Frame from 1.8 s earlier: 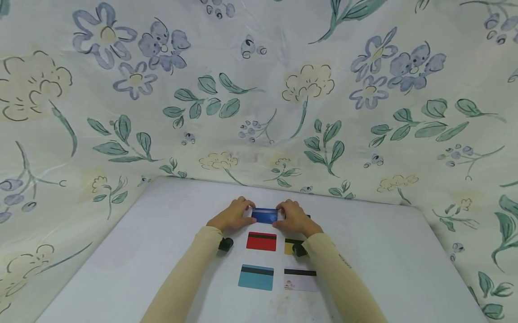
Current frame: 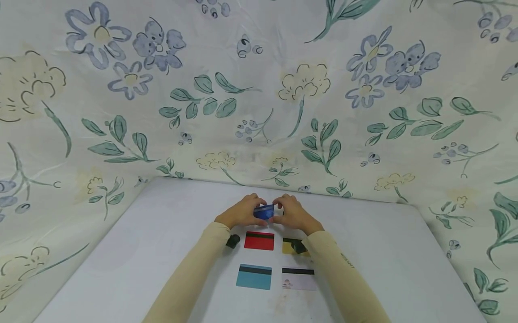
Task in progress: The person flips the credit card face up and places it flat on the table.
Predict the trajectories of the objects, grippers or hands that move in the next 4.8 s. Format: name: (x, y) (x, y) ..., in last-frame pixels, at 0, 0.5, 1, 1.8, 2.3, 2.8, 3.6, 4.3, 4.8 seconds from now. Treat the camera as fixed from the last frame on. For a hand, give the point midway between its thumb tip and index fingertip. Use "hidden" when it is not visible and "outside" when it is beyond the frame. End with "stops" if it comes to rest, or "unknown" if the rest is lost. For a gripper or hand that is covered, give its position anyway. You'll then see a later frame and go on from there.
left hand: (254, 214) (257, 213) (257, 212) (256, 208) (257, 206) (257, 207) (254, 205) (250, 204) (246, 208)

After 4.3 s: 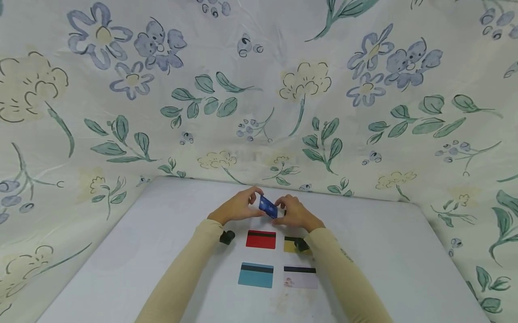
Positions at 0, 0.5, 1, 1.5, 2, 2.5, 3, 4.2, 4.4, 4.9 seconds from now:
left hand: (252, 203) (248, 207) (246, 209) (244, 211) (243, 212) (243, 214) (243, 214) (244, 214) (244, 214) (248, 210)
right hand: (260, 214) (261, 214) (260, 214) (260, 215) (260, 216) (260, 216) (260, 216) (260, 216) (260, 216) (270, 210)

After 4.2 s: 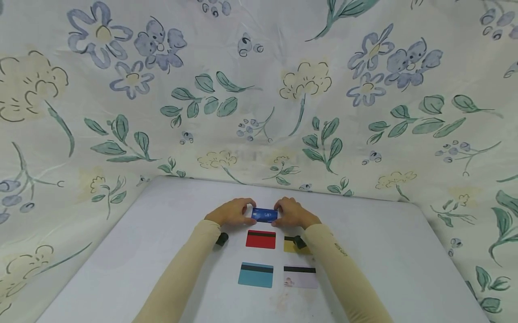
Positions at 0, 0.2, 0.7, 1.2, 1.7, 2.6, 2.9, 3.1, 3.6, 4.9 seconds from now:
left hand: (243, 214) (244, 213) (248, 210) (262, 209) (268, 212) (273, 215) stops
right hand: (260, 216) (260, 216) (270, 210) (284, 211) (290, 213) (293, 217) stops

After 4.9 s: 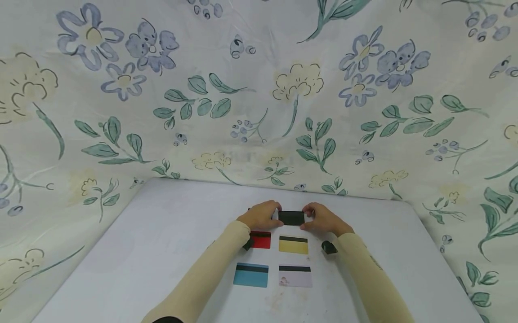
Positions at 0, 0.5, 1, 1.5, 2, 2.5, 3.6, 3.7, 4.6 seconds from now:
left hand: (269, 216) (269, 216) (275, 214) (279, 214) (282, 213) (284, 214) (285, 212) stops

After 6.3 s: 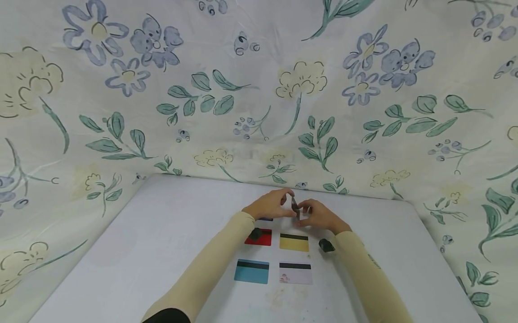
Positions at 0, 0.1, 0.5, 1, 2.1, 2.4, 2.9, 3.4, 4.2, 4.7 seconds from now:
left hand: (282, 204) (281, 204) (277, 204) (273, 209) (270, 212) stops

